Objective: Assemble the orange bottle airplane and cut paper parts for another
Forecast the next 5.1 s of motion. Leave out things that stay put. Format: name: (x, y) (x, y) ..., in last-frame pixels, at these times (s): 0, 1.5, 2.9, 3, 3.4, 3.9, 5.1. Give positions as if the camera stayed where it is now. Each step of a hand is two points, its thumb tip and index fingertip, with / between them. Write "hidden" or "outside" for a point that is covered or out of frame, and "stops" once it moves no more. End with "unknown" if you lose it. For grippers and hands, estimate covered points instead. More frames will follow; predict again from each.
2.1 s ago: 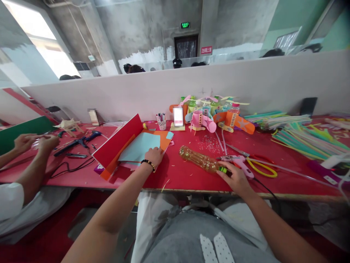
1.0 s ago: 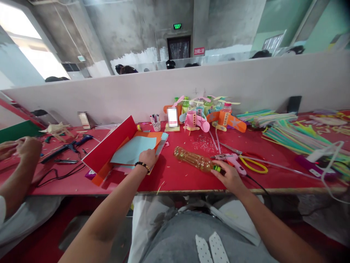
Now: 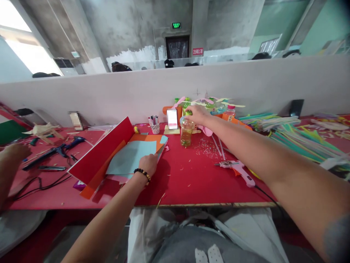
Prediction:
clear plastic bottle with green cap: (186, 129) (138, 144) stops
light blue paper sheet: (132, 158) (145, 157) (182, 182) (182, 182) (191, 186) (198, 183) (199, 177)
pink hot glue gun: (238, 168) (238, 168) (238, 165) (242, 161) (249, 155) stops
left hand: (153, 161)/(156, 159) (158, 157)/(158, 158) (155, 208)/(157, 203) (155, 209)/(158, 203) (158, 209)/(163, 205) (166, 206)/(173, 202) (170, 184)/(166, 183)
right hand: (185, 117)/(186, 114) (160, 151)/(159, 152) (251, 176)/(250, 172) (254, 173)/(253, 168) (253, 164)/(258, 162) (243, 224)/(237, 195) (236, 181)/(239, 185)

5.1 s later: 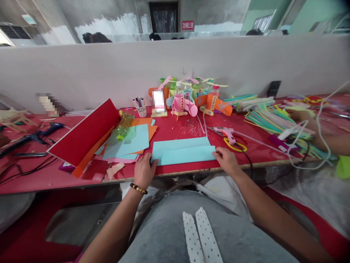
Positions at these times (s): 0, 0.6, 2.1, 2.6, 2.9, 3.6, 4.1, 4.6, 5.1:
left hand: (156, 160)/(153, 159) (159, 163)/(164, 152) (188, 175)/(189, 160) (188, 174)/(189, 161) (187, 174)/(188, 162) (186, 173)/(188, 160) (169, 174)/(167, 160) (184, 175)/(183, 162) (168, 174)/(166, 165)
right hand: (214, 152)/(216, 155) (213, 153)/(213, 154) (213, 153)/(214, 154) (207, 155)/(207, 145) (186, 178)/(182, 161) (189, 179)/(189, 158) (207, 170)/(208, 154) (187, 183)/(186, 162) (205, 177)/(204, 161)

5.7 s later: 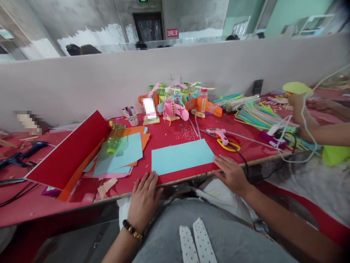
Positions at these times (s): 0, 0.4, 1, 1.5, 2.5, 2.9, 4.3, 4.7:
left hand: (160, 188)/(158, 176) (158, 186)/(158, 176) (158, 186)/(158, 175) (157, 186)/(155, 173) (148, 183)/(157, 172) (152, 188)/(155, 171) unknown
right hand: (215, 170)/(213, 162) (216, 163)/(214, 163) (217, 163)/(213, 163) (217, 163)/(214, 160) (216, 163)/(213, 160) (203, 130)/(200, 130) unknown

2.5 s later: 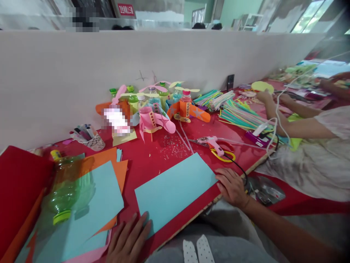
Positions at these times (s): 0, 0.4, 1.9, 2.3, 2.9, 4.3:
light blue paper sheet: (175, 190) (175, 190) (175, 190) (175, 190) (175, 190) (163, 185)
pair of translucent glue sticks: (185, 139) (185, 139) hidden hidden (179, 121) (190, 125)
left hand: (142, 244)/(152, 224) (150, 253)/(149, 225) unknown
right hand: (219, 183)/(215, 179) (197, 146)/(193, 145) unknown

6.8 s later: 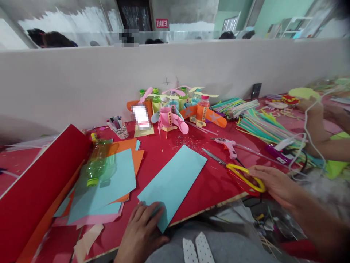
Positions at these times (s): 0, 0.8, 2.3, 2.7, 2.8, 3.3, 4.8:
light blue paper sheet: (173, 183) (163, 181) (174, 183) stops
scissors with yellow and red handles: (235, 169) (235, 181) (226, 174) (225, 173) (225, 173) (226, 174) hidden
left hand: (163, 232)/(163, 210) (167, 216)/(160, 229) (189, 160)/(189, 152) (188, 153)/(188, 153) (188, 152)/(188, 152) (187, 150)/(188, 153) (186, 152)/(186, 150)
right hand: (247, 171)/(246, 175) (237, 187)/(233, 189) (232, 180)/(223, 182) stops

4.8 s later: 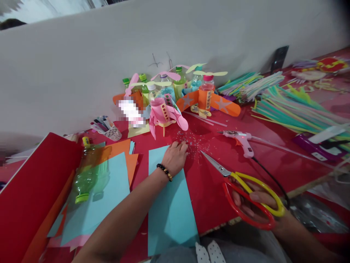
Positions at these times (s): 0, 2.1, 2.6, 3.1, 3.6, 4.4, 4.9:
scissors with yellow and red handles: hidden (244, 186) (245, 185) (247, 185) (247, 186) (245, 191) (238, 198)
left hand: (187, 153)/(188, 150) (199, 153)/(199, 155) (198, 151)/(198, 152) (197, 163)/(197, 165) (219, 197)/(218, 199) (187, 172)/(191, 173) (251, 242)/(241, 228)

